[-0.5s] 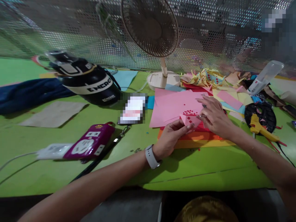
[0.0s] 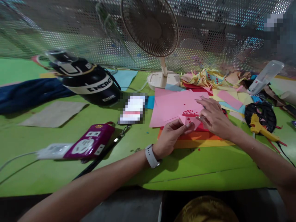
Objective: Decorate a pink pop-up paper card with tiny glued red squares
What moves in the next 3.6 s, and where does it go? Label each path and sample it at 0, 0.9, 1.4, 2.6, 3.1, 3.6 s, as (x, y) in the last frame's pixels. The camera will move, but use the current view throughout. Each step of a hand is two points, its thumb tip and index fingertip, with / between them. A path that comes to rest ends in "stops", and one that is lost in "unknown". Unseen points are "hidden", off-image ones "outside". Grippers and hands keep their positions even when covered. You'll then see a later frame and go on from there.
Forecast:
pink pop-up paper card: (191, 122) (191, 122) (191, 122) (172, 103) (171, 96) (179, 103)
metal tweezers: hidden hidden hidden (212, 129) (212, 132) (212, 139)
left hand: (192, 125)/(188, 128) (191, 124)/(184, 130) (192, 125)/(186, 130) (174, 103)/(169, 105) (170, 101)/(165, 101) (180, 109)/(176, 110)
right hand: (199, 117)/(199, 119) (198, 117)/(199, 119) (200, 116)/(199, 118) (214, 133)/(206, 132) (216, 140)/(207, 131) (263, 136)/(261, 132)

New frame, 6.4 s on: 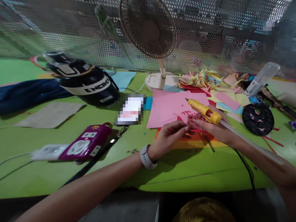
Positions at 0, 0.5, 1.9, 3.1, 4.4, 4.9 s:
pink pop-up paper card: (190, 120) (188, 122) (193, 119) (190, 114) stops
left hand: (192, 129)/(191, 131) (192, 128)/(189, 126) (188, 124)/(190, 126) (185, 121)/(187, 122) stops

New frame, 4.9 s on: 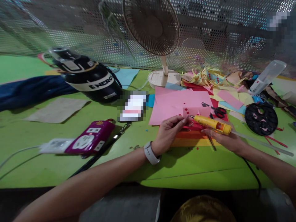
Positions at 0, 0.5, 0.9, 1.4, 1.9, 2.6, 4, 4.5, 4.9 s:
pink pop-up paper card: (193, 112) (193, 112) (190, 108) (179, 98) (177, 99) (177, 99) (179, 102) (180, 102) (185, 107)
yellow hot glue gun: (215, 122) (218, 120) (221, 119) (252, 122) (253, 126) stops
metal tweezers: (211, 141) (211, 141) (211, 141) (211, 141) (206, 130) (211, 108) (209, 112) stops
left hand: (188, 119)/(189, 121) (189, 121)/(189, 121) (185, 114)/(185, 115) (177, 104)/(176, 105) (175, 104)/(175, 105) (174, 103)/(173, 105) (176, 106)/(176, 108) (177, 107)/(177, 109) (184, 114)/(184, 114)

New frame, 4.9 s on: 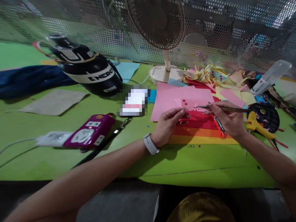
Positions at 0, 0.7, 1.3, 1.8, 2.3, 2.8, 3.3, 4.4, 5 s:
pink pop-up paper card: (189, 104) (183, 101) (184, 101) (192, 108) (191, 107) (184, 101) (183, 101) (186, 103) (194, 110)
metal tweezers: (221, 109) (213, 119) (214, 117) (222, 116) (221, 118) (214, 115) (213, 114) (218, 109) (221, 109)
left hand: (188, 111)/(187, 111) (182, 105)/(181, 107) (182, 105)/(182, 107) (191, 115)/(191, 116) (190, 113)/(189, 115) (182, 105)/(181, 108) (182, 105)/(181, 107) (185, 107)/(184, 109) (193, 116)/(192, 117)
right hand: (210, 107)/(209, 107) (200, 119)/(199, 123) (201, 117)/(200, 121) (207, 115)/(204, 116) (206, 117)/(203, 119) (200, 116)/(199, 115) (199, 117)/(198, 117) (206, 108)/(206, 111) (209, 107)/(208, 110)

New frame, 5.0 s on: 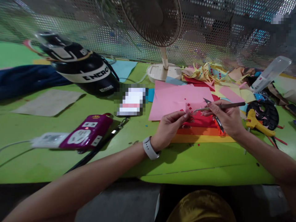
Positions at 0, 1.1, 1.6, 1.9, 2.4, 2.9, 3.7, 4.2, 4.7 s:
pink pop-up paper card: (192, 109) (193, 109) (193, 110) (193, 110) (193, 110) (193, 110) (194, 112) (196, 115) (193, 118)
metal tweezers: (220, 107) (219, 108) (219, 110) (219, 110) (220, 109) (220, 108) (226, 103) (217, 114) (215, 118)
tiny red paper square: (191, 112) (191, 113) (191, 114) (191, 114) (191, 114) (191, 113) (191, 115) (194, 119) hidden
left hand: (191, 115)/(191, 115) (191, 116)/(190, 116) (191, 117)/(190, 119) (192, 118)/(190, 120) (192, 117)/(190, 119) (192, 118)/(192, 118) (191, 117)/(189, 120) (193, 122)/(191, 124) (196, 123)/(194, 125)
right hand: (208, 105)/(207, 108) (207, 105)/(207, 109) (206, 107)/(207, 111) (207, 107)/(207, 111) (207, 107)/(207, 110) (208, 105)/(208, 109) (220, 98)/(214, 100) (201, 113)/(199, 108) (200, 117)/(196, 111)

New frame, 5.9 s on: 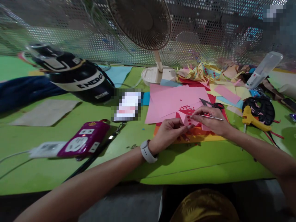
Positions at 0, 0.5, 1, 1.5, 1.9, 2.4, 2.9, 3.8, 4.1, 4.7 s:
pink pop-up paper card: (191, 120) (197, 125) (192, 124) (196, 123) (185, 109) (178, 114) (179, 111) (173, 111) stops
metal tweezers: (210, 117) (225, 103) (210, 121) (222, 103) (216, 109) (211, 113) (214, 113) (210, 117) (211, 134) (211, 131)
tiny red paper square: (190, 123) (190, 126) (190, 126) (190, 126) (178, 110) (177, 115) (170, 113) (164, 113) (164, 111) (167, 113)
left hand: (195, 127)/(188, 131) (196, 130)/(188, 134) (196, 132)/(189, 135) (194, 129)/(187, 134) (184, 117)/(179, 120) (187, 122)/(184, 125) (186, 124)/(184, 125) (184, 112)/(177, 117) (184, 113)/(182, 114) (186, 115)/(184, 115)
right hand: (191, 116)/(192, 119) (203, 101)/(204, 104) (191, 118)/(193, 124) (202, 104)/(205, 108) (198, 112)/(200, 114) (196, 110)/(194, 110) (192, 115)/(195, 118) (203, 114)/(198, 113) (209, 126)/(200, 127) (254, 126)/(254, 120)

